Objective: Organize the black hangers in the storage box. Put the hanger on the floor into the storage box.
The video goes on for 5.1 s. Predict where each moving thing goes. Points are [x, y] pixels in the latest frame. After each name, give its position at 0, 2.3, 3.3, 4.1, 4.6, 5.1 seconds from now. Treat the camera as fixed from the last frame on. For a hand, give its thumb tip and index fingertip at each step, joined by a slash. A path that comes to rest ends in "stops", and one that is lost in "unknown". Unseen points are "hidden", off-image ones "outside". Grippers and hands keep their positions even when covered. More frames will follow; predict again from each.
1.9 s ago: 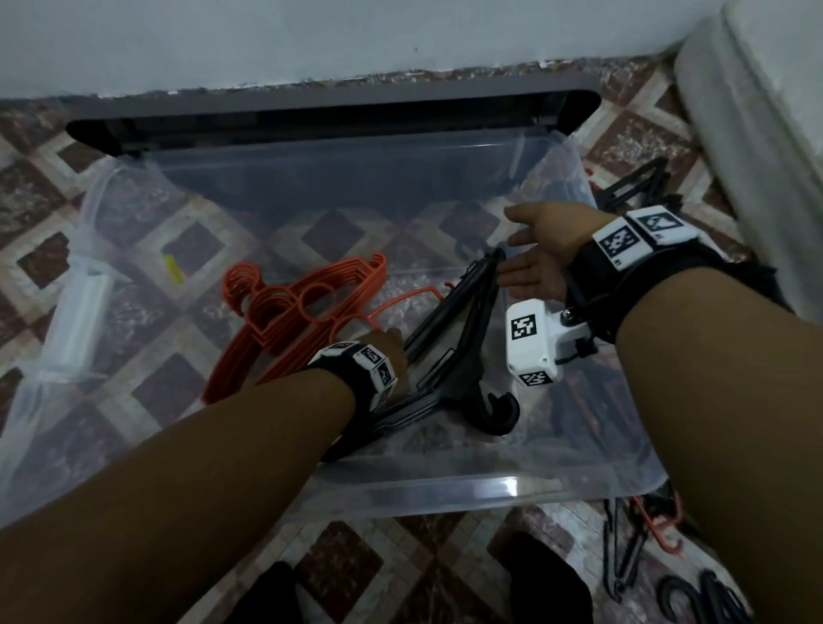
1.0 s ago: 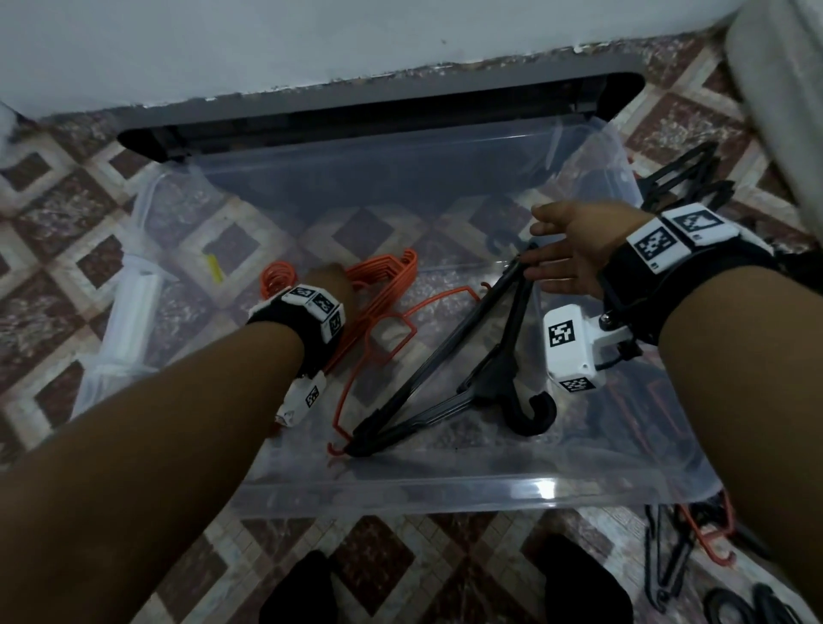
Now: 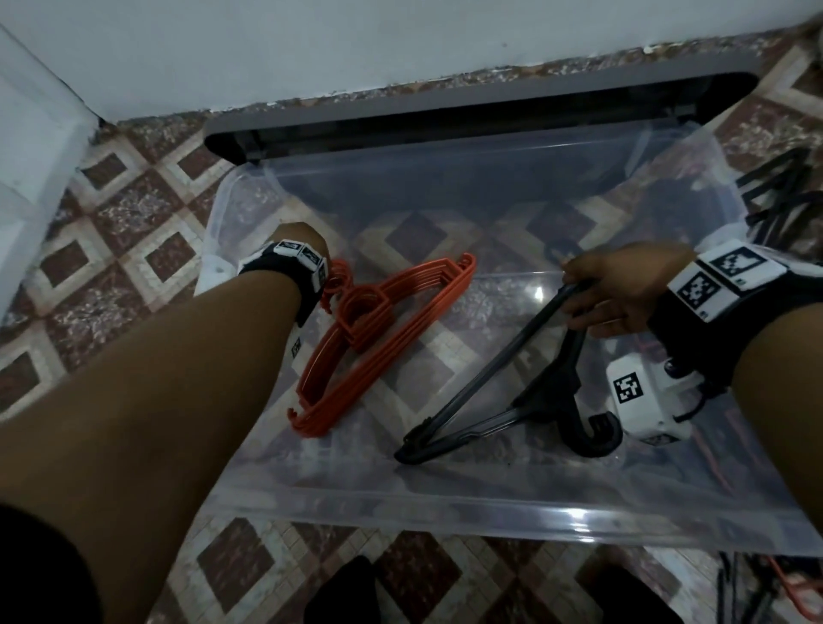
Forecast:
left hand: [319, 277]/[312, 270] outside outside outside/[819, 562] outside/[803, 534] outside/[806, 490]
right hand: [560, 266]/[561, 285] outside outside outside outside outside

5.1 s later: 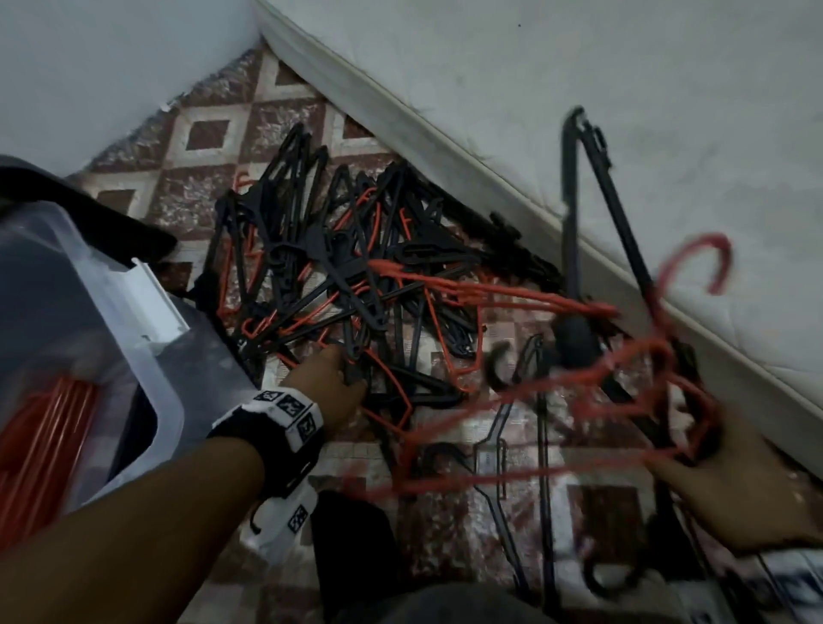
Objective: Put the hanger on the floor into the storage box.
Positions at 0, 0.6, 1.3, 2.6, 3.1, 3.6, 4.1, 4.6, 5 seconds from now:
orange plastic hanger: [553, 431] [324, 258] [384, 291] [396, 307] [393, 291] [367, 196] outside hidden hidden
orange plastic hanger: hidden hidden hidden hidden hidden [420, 208] [321, 68] outside outside
black plastic hanger: [611, 335] [435, 280] [453, 256] [425, 249] [415, 230] [411, 165] outside hidden hidden
left hand: [366, 381]/[348, 364] [371, 324]/[353, 341] [425, 356]/[409, 326] [402, 310]/[407, 326] [403, 311]/[408, 306] [388, 242]/[394, 272] [291, 80]/[319, 108] unknown
right hand: [621, 451]/[656, 399] [470, 338]/[507, 307] [509, 333]/[513, 333] [446, 304]/[470, 299] [457, 300]/[467, 282] [441, 242]/[432, 217] [308, 99]/[306, 48] outside unknown

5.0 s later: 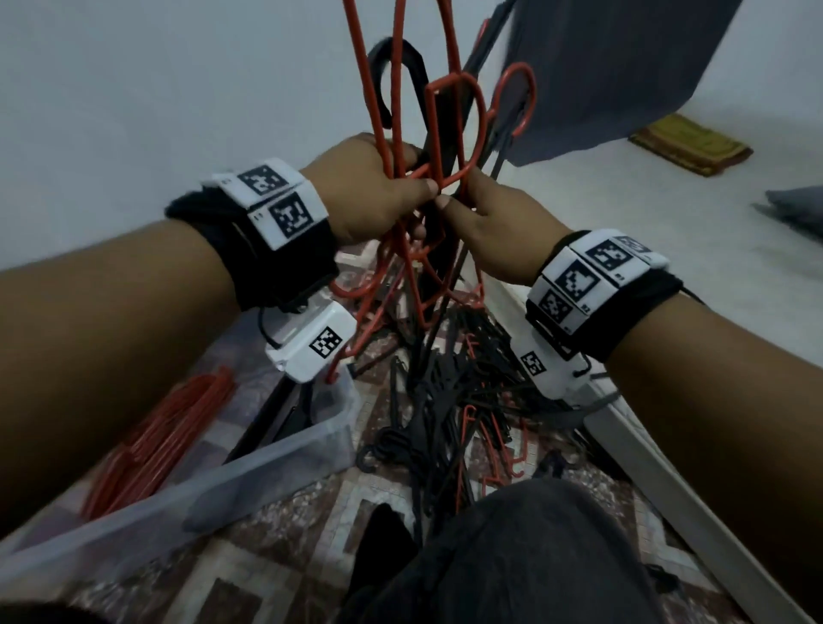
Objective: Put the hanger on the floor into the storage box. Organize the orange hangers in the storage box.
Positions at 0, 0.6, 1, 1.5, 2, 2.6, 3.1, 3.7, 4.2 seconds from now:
orange plastic hanger: [427, 135] [17, 257] [149, 338] [152, 379] [78, 299] [167, 293] [193, 297] [215, 302] [196, 308]
orange plastic hanger: [418, 167] [100, 274] [193, 368] [222, 429] [222, 429] [222, 429] [180, 418] [109, 399] [107, 341]
black plastic hanger: [450, 174] [32, 286] [155, 352] [167, 436] stops
left hand: [431, 182]/[436, 197] [21, 329]/[29, 334] [129, 392]/[119, 400] [134, 381]/[135, 401] [27, 282]/[77, 296] [175, 363]/[167, 384] [257, 418]/[242, 419] [75, 326]/[76, 347] outside/[1, 276]
right hand: [436, 190]/[441, 169] [37, 332]/[72, 292] [136, 401]/[154, 398] [197, 376]/[204, 370] [189, 322]/[194, 340] [216, 267]/[210, 284] [222, 259]/[225, 283] [208, 239]/[206, 263] [195, 256]/[183, 278]

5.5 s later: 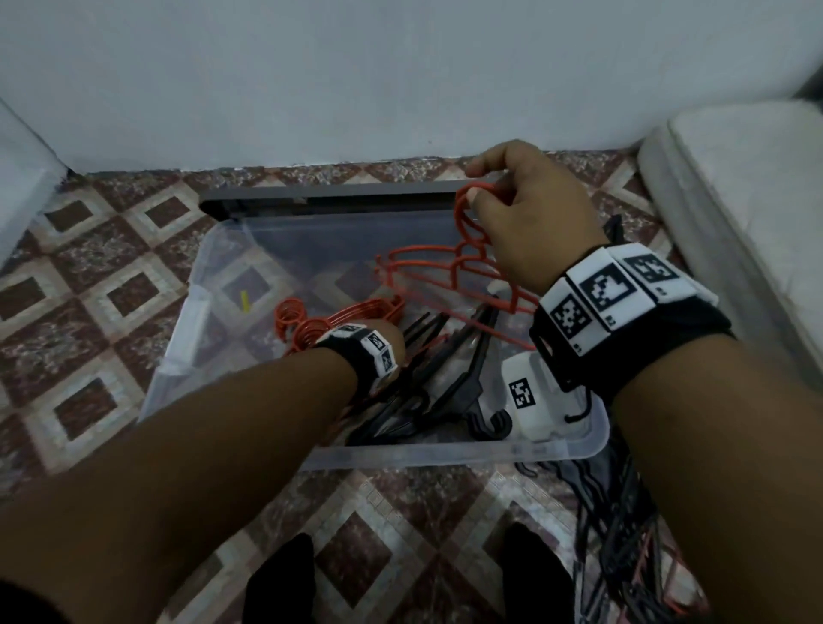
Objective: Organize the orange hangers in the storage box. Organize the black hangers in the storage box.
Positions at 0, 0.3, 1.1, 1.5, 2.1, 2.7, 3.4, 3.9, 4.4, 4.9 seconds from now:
orange plastic hanger: [469, 277] [494, 269] [418, 299] [388, 311] [365, 295] [329, 232] [317, 257] [324, 324] [333, 339] hidden
orange plastic hanger: [469, 283] [487, 276] [418, 304] [388, 314] [365, 298] [329, 235] [318, 260] [325, 327] [333, 341] hidden
orange plastic hanger: hidden [382, 359] [362, 333] [340, 338] [335, 315] [308, 241] [310, 263] [324, 327] [333, 342] hidden
left hand: [383, 364]/[374, 364] [356, 304]/[355, 300] [392, 245]/[392, 238] [370, 230]/[359, 210] [329, 191]/[334, 198] [267, 183]/[268, 180] [254, 258]/[252, 270] [283, 338]/[277, 330] [289, 363]/[281, 349] [332, 343]/[321, 337]
right hand: [474, 181]/[470, 171] [503, 165]/[489, 156] [411, 224]/[395, 203] [368, 240]/[358, 214] [350, 217]/[357, 165] [403, 221]/[398, 227] [424, 246]/[453, 235] [441, 260]/[462, 270] [455, 268]/[468, 285] [457, 269]/[470, 277]

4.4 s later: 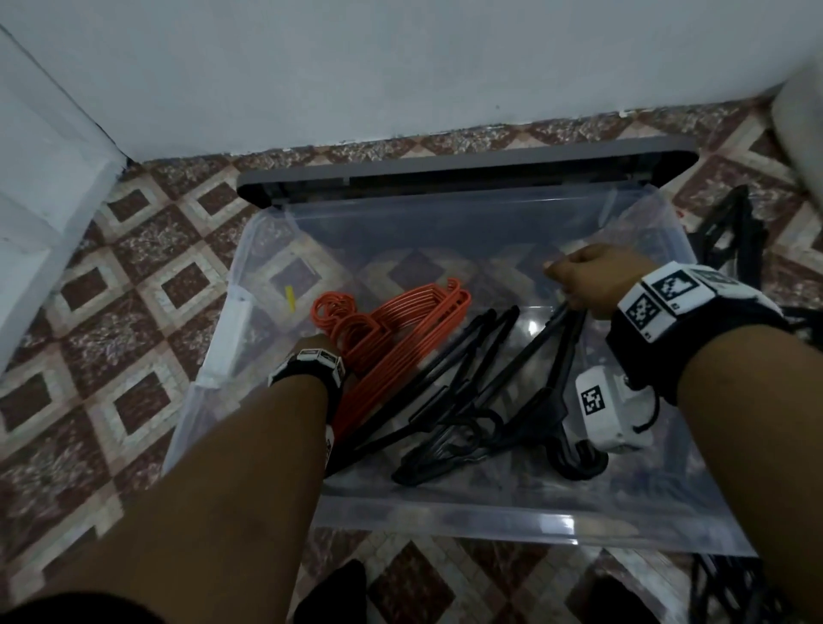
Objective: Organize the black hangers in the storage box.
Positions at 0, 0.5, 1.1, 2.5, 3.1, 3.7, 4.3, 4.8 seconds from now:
black plastic hanger: [444, 399] [444, 399] [470, 374] [502, 291] [488, 239] [478, 388] [512, 343] [519, 300]
black plastic hanger: [418, 390] [418, 390] [418, 390] [483, 386] [453, 385] [461, 401] [508, 353] [520, 305]
left hand: [338, 369]/[329, 351] [387, 351]/[373, 345] [457, 427]/[460, 397] [524, 459]/[502, 428] [470, 363]/[481, 356] [475, 263]/[477, 234] [505, 278]/[467, 210] [438, 299]/[401, 303]
right hand: [544, 263]/[558, 283] [547, 263]/[561, 273] [568, 262]/[584, 273] [483, 238]/[493, 243] [490, 127]/[492, 131] [522, 215]/[511, 213] [536, 217]/[520, 222] [593, 189]/[589, 189]

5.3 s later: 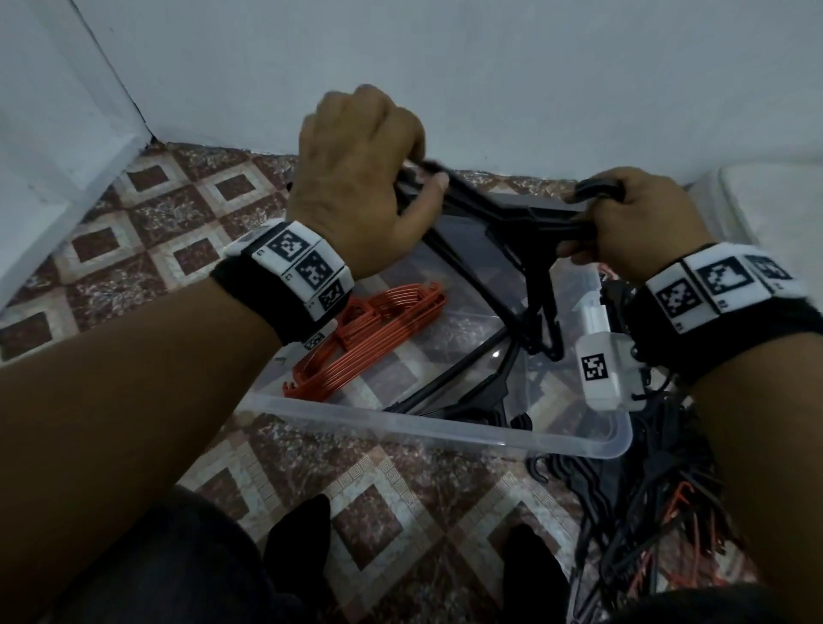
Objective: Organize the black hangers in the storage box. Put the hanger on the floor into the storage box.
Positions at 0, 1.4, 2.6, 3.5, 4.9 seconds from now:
black plastic hanger: [508, 244] [466, 259] [477, 389] [479, 389] hidden
black plastic hanger: [505, 247] [466, 261] [477, 391] [479, 390] hidden
left hand: [444, 179]/[413, 165] [430, 231]/[414, 223] [468, 374]/[446, 370] [460, 384]/[435, 361] [667, 577]/[659, 528]
right hand: [601, 205]/[570, 200] [557, 180]/[558, 209] [576, 267]/[568, 285] [572, 266]/[565, 286] outside

